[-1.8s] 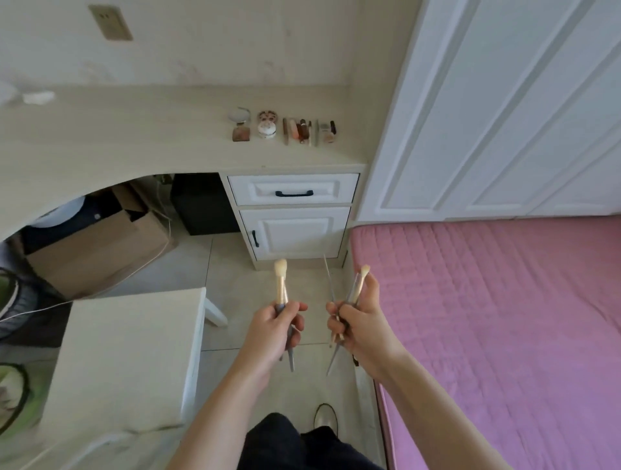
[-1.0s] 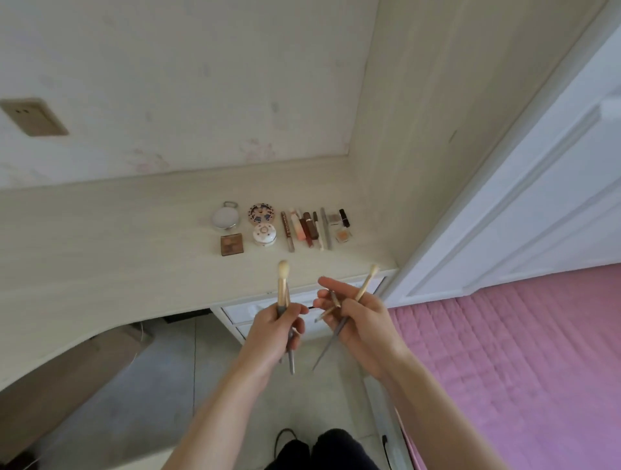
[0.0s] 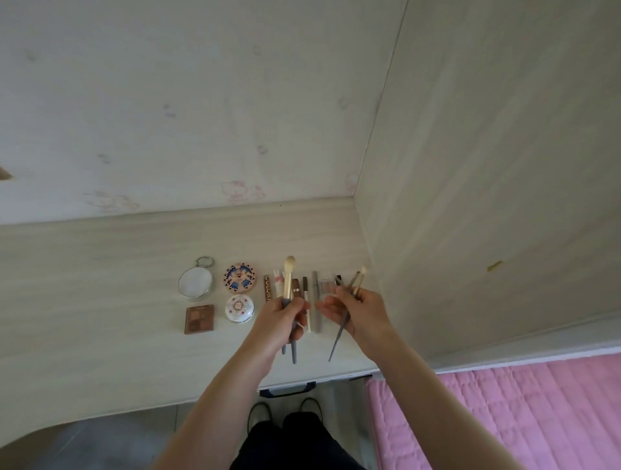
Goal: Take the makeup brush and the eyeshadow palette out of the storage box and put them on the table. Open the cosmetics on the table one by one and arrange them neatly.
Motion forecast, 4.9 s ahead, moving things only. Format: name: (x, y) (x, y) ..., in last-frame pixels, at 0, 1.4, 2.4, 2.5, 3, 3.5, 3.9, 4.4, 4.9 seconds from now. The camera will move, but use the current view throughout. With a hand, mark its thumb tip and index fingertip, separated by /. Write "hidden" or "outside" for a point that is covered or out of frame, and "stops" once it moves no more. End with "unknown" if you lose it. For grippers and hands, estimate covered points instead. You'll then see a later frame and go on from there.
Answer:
bunch of thicker gray-handled makeup brushes: (290, 310) (357, 298) (358, 300) (357, 300) (351, 299) stops
bunch of slim gray-handled makeup brushes: (347, 310) (376, 306) (376, 302) (369, 304) stops
left hand: (299, 300)/(309, 309) (362, 293)/(362, 298) (352, 291)/(352, 298) (352, 292)/(353, 296) (330, 283)/(331, 284) (255, 281)/(256, 275) (189, 289)/(191, 282) (174, 294)/(178, 267) (193, 295)/(186, 265)
right hand: (336, 290)/(329, 292) (363, 303)/(358, 298) (370, 292)/(373, 285) (370, 292)/(375, 284) (363, 277)/(362, 278) (295, 279)/(291, 265) (237, 282)/(235, 268) (198, 296)/(213, 271) (208, 295)/(213, 265)

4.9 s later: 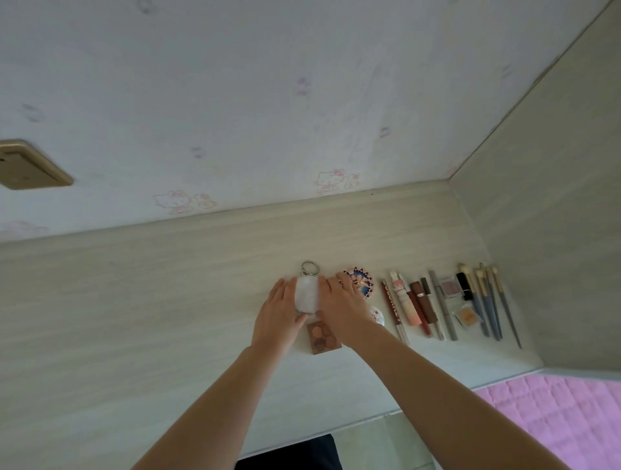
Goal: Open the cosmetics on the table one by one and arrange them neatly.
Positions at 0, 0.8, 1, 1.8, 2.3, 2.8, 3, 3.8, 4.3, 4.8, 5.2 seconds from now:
round silver cushion compact with ring: (309, 294) (262, 268) (229, 277) (185, 281) (181, 320) (152, 385) (151, 363) (128, 344) (126, 349) (143, 346) (146, 349)
left hand: (309, 309)/(293, 273) (258, 284)/(249, 256) (220, 283)/(221, 264) (183, 308)/(177, 268) (185, 345)/(175, 304) (160, 410)/(143, 368) (160, 386)/(145, 343) (137, 366)/(119, 331) (133, 370)/(120, 331) (152, 366)/(139, 326) (152, 368)/(139, 331)
right hand: (324, 306)/(323, 271) (273, 279)/(276, 254) (234, 282)/(236, 270) (184, 297)/(188, 265) (183, 341)/(170, 300) (154, 406)/(141, 372) (152, 386)/(144, 354) (133, 361)/(120, 332) (130, 364)/(118, 337) (145, 370)/(129, 330) (143, 368)/(132, 329)

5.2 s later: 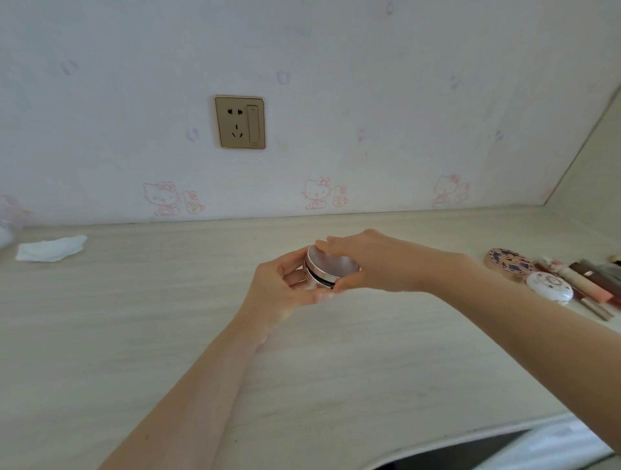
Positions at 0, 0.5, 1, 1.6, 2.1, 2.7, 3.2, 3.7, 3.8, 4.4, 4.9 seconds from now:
round silver cushion compact with ring: (330, 267) (329, 265) (317, 291) (304, 319) (303, 316) (303, 311) (302, 311) (300, 302) (297, 294) (276, 250) (265, 246)
left hand: (332, 297)/(323, 249) (335, 290)/(325, 253) (273, 235)/(305, 254) (289, 276)/(297, 263) (302, 323)/(275, 277) (305, 322)/(295, 286) (300, 332)/(278, 299) (294, 324)/(296, 298) (291, 313)/(293, 292) (269, 261)/(271, 249) (260, 257)/(263, 240)
right hand: (330, 285)/(315, 247) (338, 246)/(322, 235) (325, 276)/(303, 262) (310, 306)/(293, 293) (307, 302)/(298, 296) (301, 281)/(292, 275) (326, 303)/(330, 264) (305, 318)/(307, 290) (302, 308)/(303, 289) (283, 262)/(284, 249) (273, 256)/(277, 235)

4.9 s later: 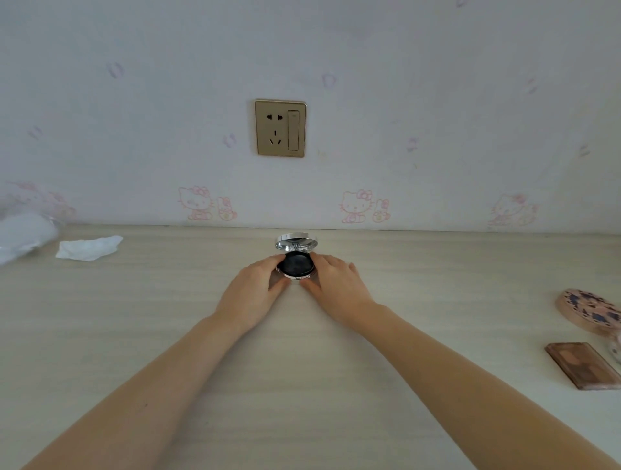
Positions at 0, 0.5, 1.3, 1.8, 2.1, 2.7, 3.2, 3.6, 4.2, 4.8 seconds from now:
rose-gold compact mirror with blue pattern: (590, 310) (590, 310) (590, 310) (590, 310) (592, 305) (577, 282) (516, 280) (433, 311) (365, 344) (369, 356)
left hand: (289, 276)/(294, 257) (287, 278)/(281, 255) (483, 338)/(486, 325) (562, 306)/(548, 291) (576, 307)/(557, 303) (567, 277)/(560, 275) (498, 255)/(486, 256) (415, 289)/(420, 299) (352, 339)/(364, 318) (359, 357)/(366, 321)
right hand: (303, 275)/(309, 252) (322, 289)/(330, 256) (552, 352)/(541, 316) (596, 315)/(607, 289) (577, 314)/(614, 324) (586, 283)/(591, 303) (527, 280)/(512, 296) (426, 328)/(425, 297) (343, 380)/(348, 306) (388, 348)/(368, 318)

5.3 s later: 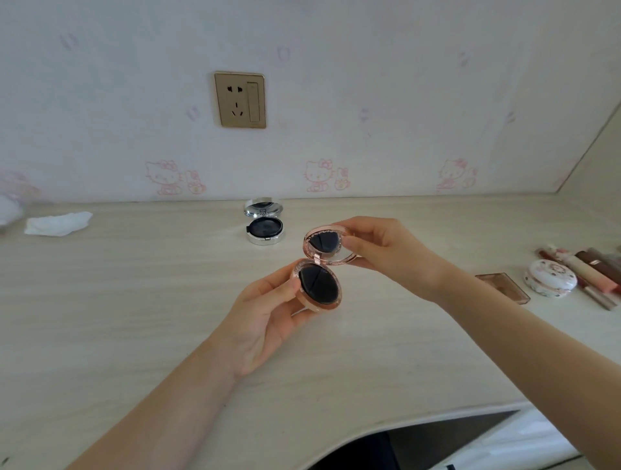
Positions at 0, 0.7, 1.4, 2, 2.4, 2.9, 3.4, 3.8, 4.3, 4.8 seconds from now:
rose-gold compact mirror with blue pattern: (319, 275) (326, 283) (324, 288) (325, 287) (324, 288) (323, 287) (323, 255) (316, 229) (307, 224) (308, 225)
left hand: (302, 282)/(320, 265) (321, 313)/(319, 284) (320, 314)/(326, 296) (324, 312)/(326, 297) (316, 312)/(313, 286) (318, 313)/(316, 290) (311, 292)/(313, 282) (307, 267)/(311, 251) (306, 247)/(311, 230) (303, 252)/(312, 233)
right hand: (344, 240)/(325, 232) (329, 245)/(312, 245) (346, 256)/(325, 249) (345, 254)/(324, 245) (351, 282)/(352, 249) (326, 311)/(329, 278) (329, 272)/(327, 254) (323, 245)/(319, 234) (316, 239)/(313, 227) (316, 241)/(315, 226)

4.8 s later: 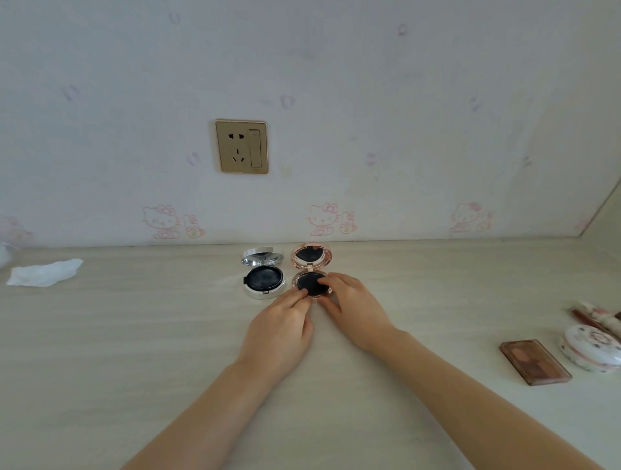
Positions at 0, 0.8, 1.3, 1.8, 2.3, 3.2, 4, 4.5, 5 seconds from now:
round white floral compact: (591, 348) (591, 348) (591, 348) (595, 344) (580, 325) (386, 326) (321, 353) (327, 361) (334, 364)
left hand: (305, 310)/(315, 287) (353, 317)/(360, 299) (538, 359)/(531, 328) (601, 362)/(566, 342) (585, 343)/(557, 306) (386, 332)/(370, 296) (322, 374)/(311, 330) (327, 384)/(315, 333) (338, 395)/(318, 335)
right hand: (319, 295)/(319, 277) (405, 316)/(397, 290) (588, 357)/(573, 324) (606, 357)/(594, 314) (587, 334)/(580, 300) (396, 331)/(383, 305) (316, 377)/(320, 329) (340, 360)/(331, 344) (341, 336)/(327, 316)

